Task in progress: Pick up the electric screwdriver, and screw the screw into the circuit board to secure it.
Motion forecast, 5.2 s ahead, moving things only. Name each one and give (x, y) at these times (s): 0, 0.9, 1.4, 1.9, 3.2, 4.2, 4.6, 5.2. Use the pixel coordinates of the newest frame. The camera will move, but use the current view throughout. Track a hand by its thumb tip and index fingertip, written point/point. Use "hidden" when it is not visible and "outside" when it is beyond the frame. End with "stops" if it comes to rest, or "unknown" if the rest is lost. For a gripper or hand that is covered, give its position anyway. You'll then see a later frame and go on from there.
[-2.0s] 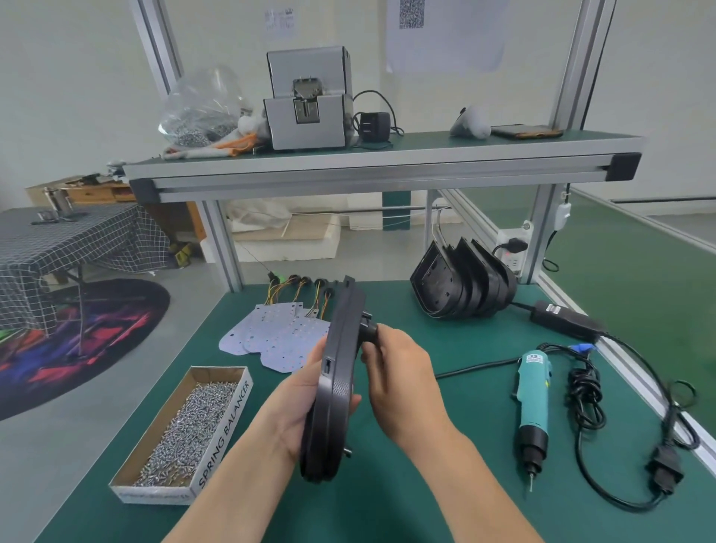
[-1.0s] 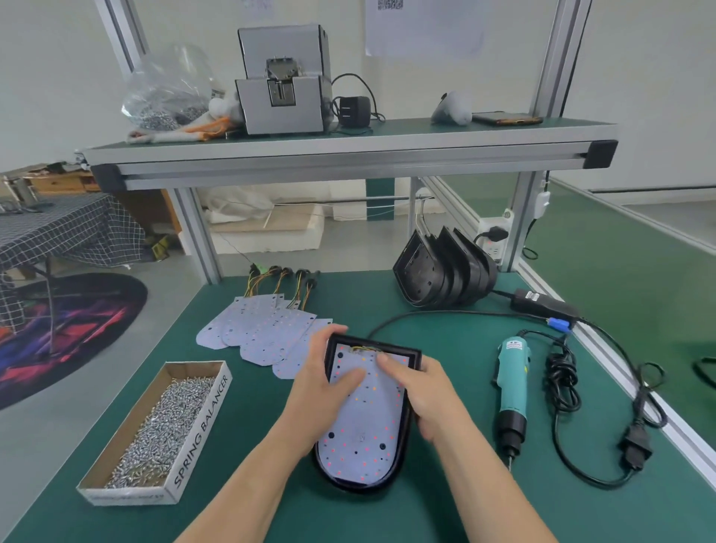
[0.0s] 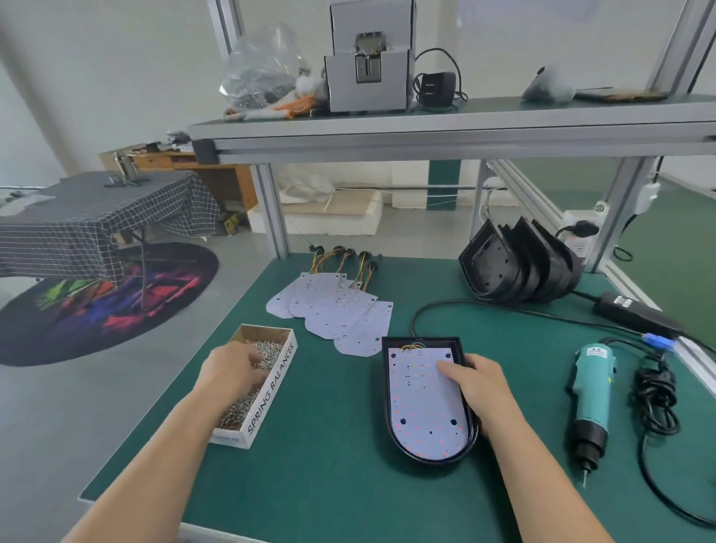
teal electric screwdriver: (592, 401) (592, 401) (592, 401) (601, 375) (565, 308) (519, 279) (514, 287) (507, 286)
left hand: (261, 371)/(263, 364) (257, 345)/(261, 344) (434, 365)/(432, 363) (433, 369)/(440, 366) (434, 382)/(437, 375) (426, 376)/(407, 379) stops
right hand: (440, 368)/(449, 377) (442, 368)/(443, 373) (471, 345)/(485, 349) (562, 364)/(568, 357) (524, 283)/(538, 292) (488, 267)/(494, 286) (483, 276)/(491, 292) (475, 279)/(488, 299)

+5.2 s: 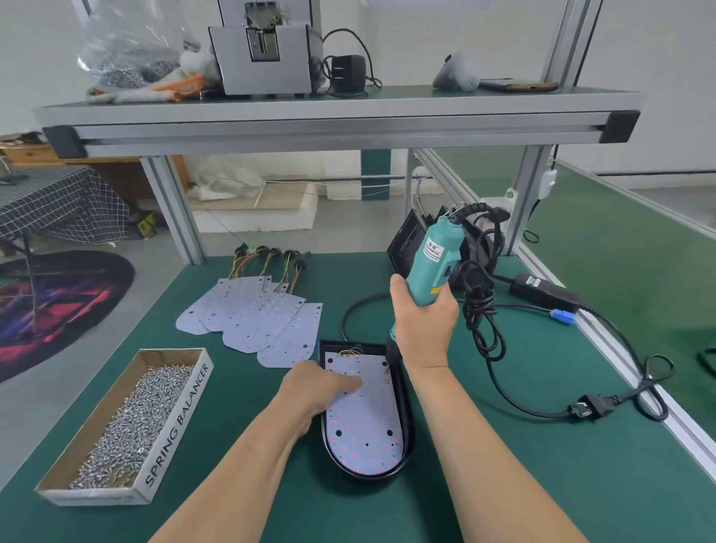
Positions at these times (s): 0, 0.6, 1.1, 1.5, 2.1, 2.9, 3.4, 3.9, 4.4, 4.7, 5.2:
black plastic casing: (367, 410) (360, 412) (349, 412) stops
white LED circuit board: (365, 411) (359, 413) (349, 417) stops
teal electric screwdriver: (426, 282) (479, 308) (479, 350) (478, 350) (476, 345) (437, 347) (421, 346) (420, 347) (478, 342) (463, 344) (476, 338)
small silver screws: hidden hidden hidden (336, 415) (350, 404) hidden hidden hidden hidden hidden (339, 407)
left hand: (358, 381)/(339, 384) (356, 374)/(342, 389) (312, 416)/(320, 413) (329, 432)/(339, 420) (344, 410)/(339, 410) (349, 397)/(331, 402) (352, 401)/(343, 397) (348, 398)/(343, 397) (282, 422)/(287, 401) (280, 386)/(289, 411) (320, 421)/(339, 422)
right hand: (396, 276)/(411, 295) (449, 281)/(457, 295) (459, 321)/(460, 337) (454, 319)/(452, 332) (461, 313)/(461, 335) (404, 331)/(411, 335) (389, 335)/(398, 339) (386, 333)/(393, 343) (456, 307)/(456, 328) (445, 308)/(443, 332) (456, 303)/(452, 327)

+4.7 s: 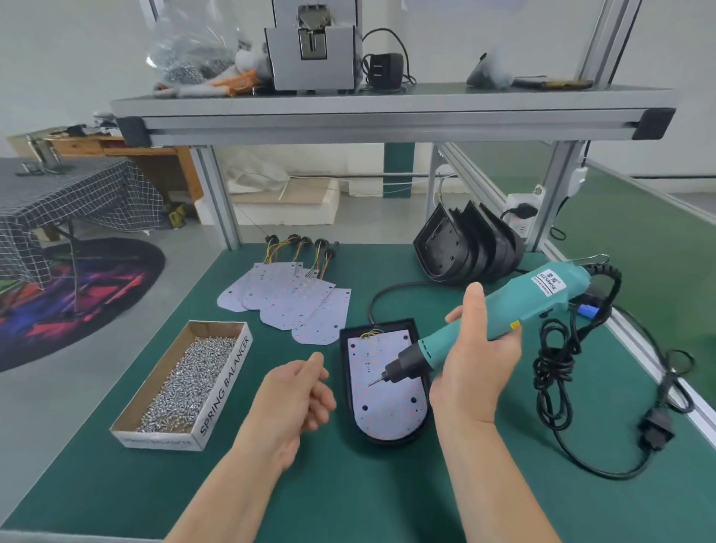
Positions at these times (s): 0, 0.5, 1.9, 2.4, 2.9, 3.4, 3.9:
black plastic casing: (385, 382) (385, 382) (385, 382) (409, 392) (402, 398) stops
white LED circuit board: (385, 384) (385, 384) (385, 384) (409, 393) (404, 399) stops
teal electric screwdriver: (494, 317) (507, 312) (512, 301) (480, 268) (421, 264) (415, 266) (414, 271)
left hand: (317, 356)/(325, 379) (356, 387)/(372, 390) (383, 377)/(374, 351) (395, 376)/(388, 375) (402, 377)/(395, 363) (399, 377)/(394, 365) (400, 380)/(396, 370)
right hand: (477, 286)/(473, 310) (487, 282)/(482, 306) (491, 274)/(490, 298) (456, 249)/(460, 258) (396, 252)/(407, 264) (388, 256)/(400, 268) (385, 261)/(400, 274)

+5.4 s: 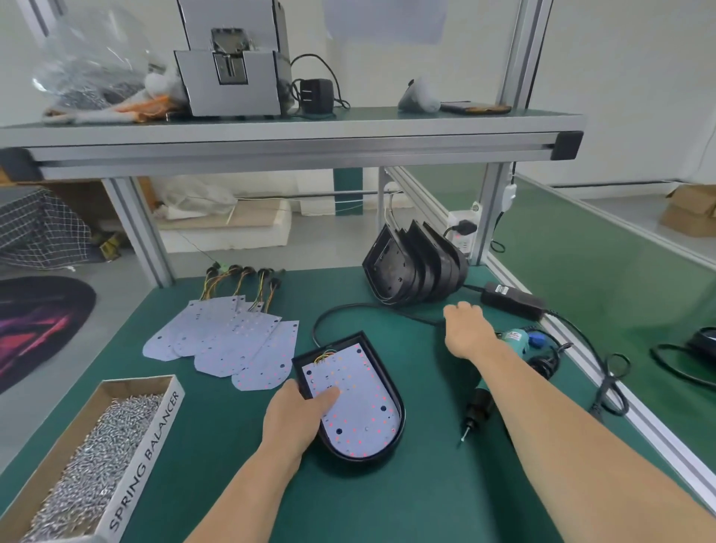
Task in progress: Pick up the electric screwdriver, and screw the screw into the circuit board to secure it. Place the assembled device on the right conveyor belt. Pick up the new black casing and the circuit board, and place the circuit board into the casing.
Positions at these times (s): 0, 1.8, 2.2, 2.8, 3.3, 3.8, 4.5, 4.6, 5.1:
black plastic casing: (352, 399) hidden hidden hidden (699, 333) stops
white LED circuit board: (352, 400) hidden hidden hidden outside stops
black plastic casing: (388, 266) (388, 266) (388, 266) (388, 266) (388, 266) (383, 269) (357, 353) (350, 364) (344, 368)

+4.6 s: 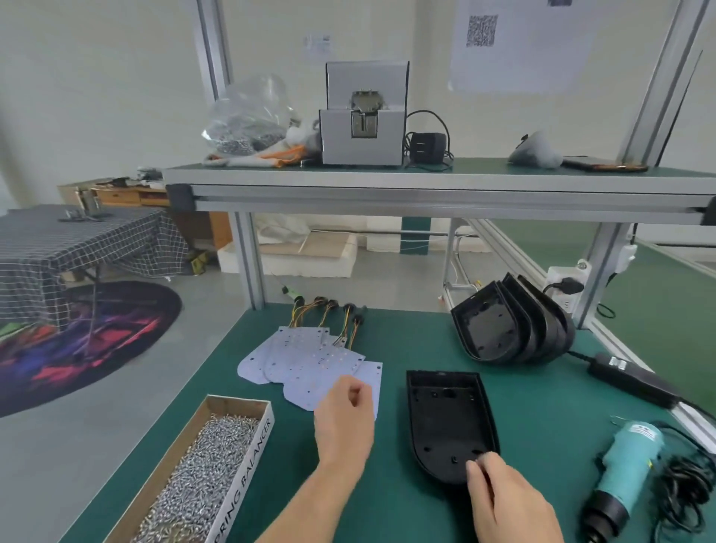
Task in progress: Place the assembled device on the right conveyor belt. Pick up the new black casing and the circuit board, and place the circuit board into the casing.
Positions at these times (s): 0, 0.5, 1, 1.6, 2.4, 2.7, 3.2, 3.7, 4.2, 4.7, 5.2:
black plastic casing: (452, 425) (443, 427) (449, 431) (460, 444) outside outside outside outside (613, 478) outside hidden
white LED circuit board: (317, 377) (322, 382) (330, 365) (375, 442) (436, 492) (428, 408) (379, 278) (419, 420) (430, 442) (425, 432) (420, 422)
left hand: (358, 389)/(367, 397) (331, 377)/(298, 362) (322, 356)/(325, 349) (359, 446)/(366, 408) (431, 489)/(433, 492) (411, 387)/(428, 365) (394, 296)/(424, 308) (407, 419)/(409, 409) (415, 429)/(422, 413) (403, 424)/(418, 394) (401, 414)/(419, 381)
right hand: (467, 449)/(475, 467) (463, 473)/(469, 489) (468, 463)/(474, 486) (477, 466)/(477, 482) (453, 340)/(434, 356) (479, 290)/(472, 305) (423, 398)/(409, 385) (505, 338)/(502, 357) (502, 341)/(495, 356) (508, 327)/(508, 349) (507, 341)/(499, 296)

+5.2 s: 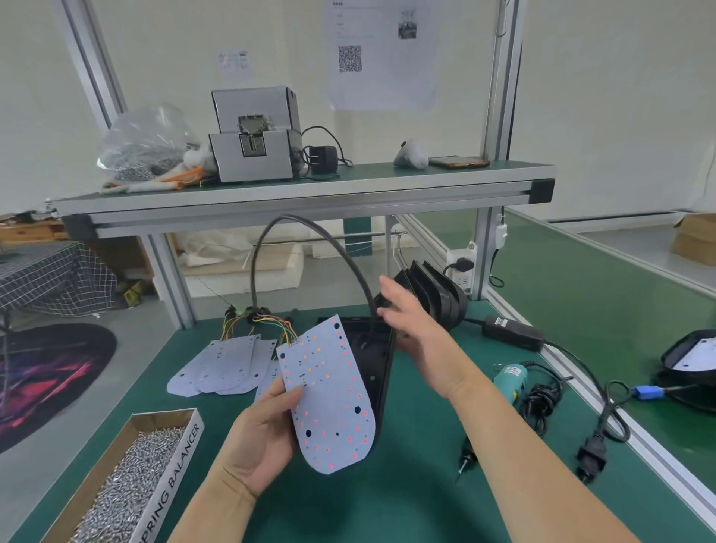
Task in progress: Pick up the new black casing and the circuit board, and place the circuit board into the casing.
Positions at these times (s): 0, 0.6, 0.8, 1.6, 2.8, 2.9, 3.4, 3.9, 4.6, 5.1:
black plastic casing: (369, 369) (305, 363) (350, 396) (320, 412) (308, 453) (308, 455) (307, 455) (310, 470) (325, 469) (341, 459)
white LED circuit board: (327, 394) (272, 381) (307, 414) (287, 389) (316, 424) (319, 424) (318, 417) (321, 424) (325, 425) (315, 409)
left hand: (303, 388)/(319, 359) (248, 376)/(269, 349) (282, 397)/(303, 376) (264, 367)/(286, 375) (282, 391)/(295, 407) (297, 392)/(294, 416) (293, 380)/(286, 408) (301, 387)/(282, 423) (309, 393)/(291, 419) (288, 387)/(298, 393)
right hand: (381, 313)/(377, 278) (422, 370)/(418, 381) (371, 260)/(360, 279) (332, 247)/(333, 249) (357, 370)/(377, 362) (358, 366)/(375, 360) (348, 379)/(375, 382) (355, 386)/(367, 383) (355, 390)/(354, 386) (364, 326)/(353, 360)

